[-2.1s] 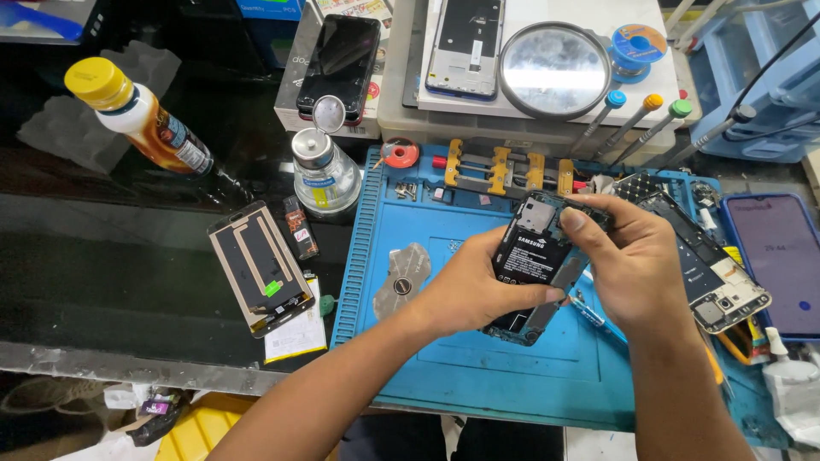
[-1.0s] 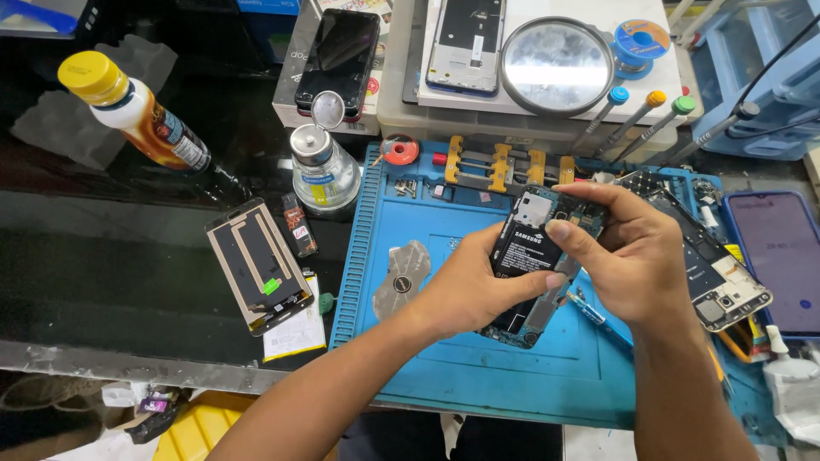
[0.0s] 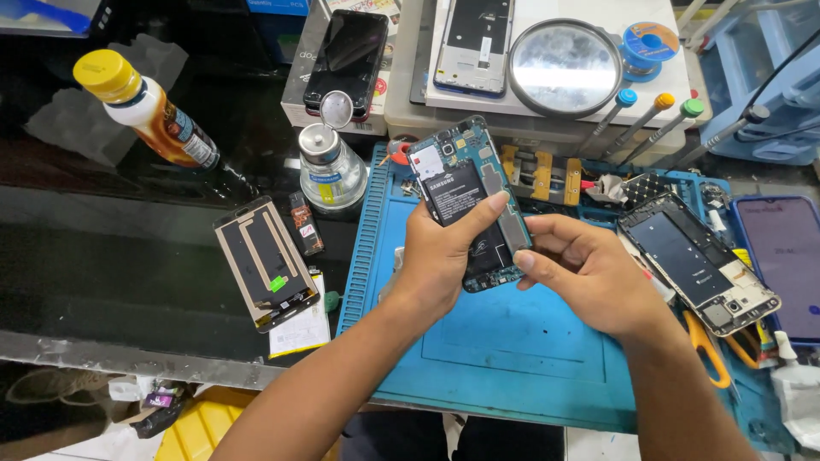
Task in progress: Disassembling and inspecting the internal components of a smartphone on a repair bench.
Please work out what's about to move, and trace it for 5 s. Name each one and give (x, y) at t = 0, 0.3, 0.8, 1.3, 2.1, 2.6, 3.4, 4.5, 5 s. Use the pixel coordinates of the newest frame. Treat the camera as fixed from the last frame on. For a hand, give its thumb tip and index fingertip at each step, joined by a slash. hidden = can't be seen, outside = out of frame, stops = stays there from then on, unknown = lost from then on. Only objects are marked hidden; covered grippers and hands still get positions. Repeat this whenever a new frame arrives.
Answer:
opened Samsung phone with exposed battery and board: (470, 204) (466, 202) (469, 206) (467, 207) (463, 209) (462, 209) (462, 209) (480, 324) (474, 347)
left hand: (512, 197)/(488, 193) (503, 190)/(479, 191) (494, 183)/(479, 189) (486, 184)/(470, 188) (483, 189)/(469, 190) (482, 186)/(465, 189) (481, 190)/(467, 192) (439, 303)/(437, 259) (444, 334)/(444, 296)
right hand: (521, 260)/(511, 230) (498, 268)/(495, 227) (510, 260)/(497, 234) (506, 258)/(494, 224) (500, 259)/(493, 218) (494, 260)/(488, 217) (492, 261)/(486, 220) (568, 318)/(539, 272) (620, 354)/(622, 329)

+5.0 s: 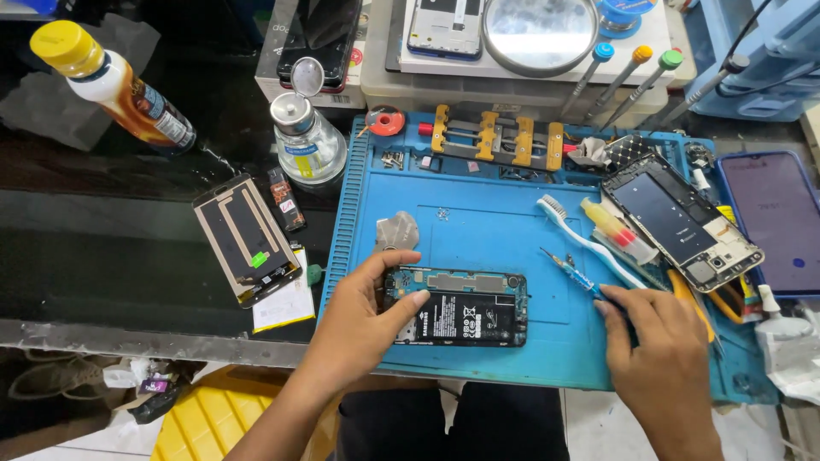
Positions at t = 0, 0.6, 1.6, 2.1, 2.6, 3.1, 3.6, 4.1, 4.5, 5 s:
blue precision screwdriver: (588, 286) (654, 283) (613, 269) (591, 280) stops
left hand: (424, 295)/(424, 260) (446, 358)/(429, 269) (450, 361)/(442, 289) (506, 369)/(497, 300) (521, 370)/(507, 294) (520, 364)/(509, 294) (519, 363)/(510, 295) stops
right hand: (603, 311)/(604, 286) (686, 279)/(704, 252) (606, 267)/(679, 225) (563, 280)/(634, 241) (563, 282)/(630, 243) stops

